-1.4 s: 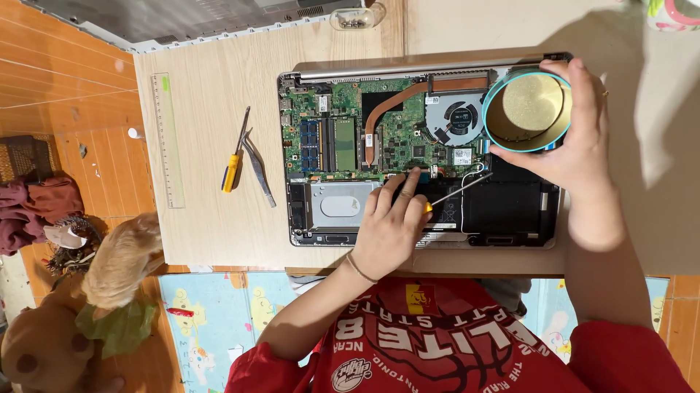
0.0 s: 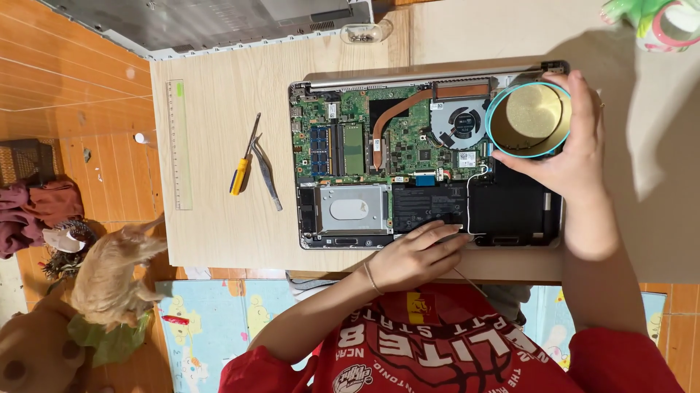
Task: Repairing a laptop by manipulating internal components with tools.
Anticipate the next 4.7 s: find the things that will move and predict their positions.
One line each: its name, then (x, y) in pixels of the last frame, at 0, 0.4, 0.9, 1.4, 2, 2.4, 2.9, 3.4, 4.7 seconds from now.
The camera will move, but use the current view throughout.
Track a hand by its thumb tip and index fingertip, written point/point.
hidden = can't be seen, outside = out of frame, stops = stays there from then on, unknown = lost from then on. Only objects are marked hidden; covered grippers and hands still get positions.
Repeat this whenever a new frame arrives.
teal round tin with screws: (528, 119) (528, 121) (522, 126) (487, 129) (466, 145) (464, 145) (457, 149) (456, 150) (453, 160)
yellow and red screwdriver: (454, 270) (455, 265) (423, 275) (269, 184) (248, 189) (316, 196) (321, 200) (324, 200) (408, 205)
left hand: (445, 266)/(455, 255) (444, 257)/(457, 248) (413, 262)/(425, 249) (277, 203)/(255, 178) (240, 208)/(243, 189) (324, 215)/(304, 196) (331, 221)/(311, 200) (331, 220)/(315, 201) (412, 211)/(393, 208)
right hand: (496, 148)/(576, 75) (497, 152)/(580, 81) (493, 155)/(572, 86) (452, 169)/(548, 75) (440, 179)/(507, 102) (440, 179)/(503, 103) (436, 184)/(485, 107) (435, 183)/(482, 109) (430, 194)/(481, 145)

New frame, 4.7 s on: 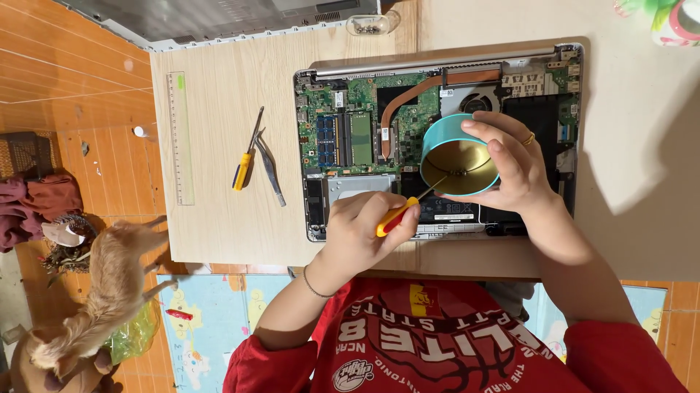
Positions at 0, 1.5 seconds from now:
left hand: (416, 209)/(397, 206) (429, 209)/(412, 203)

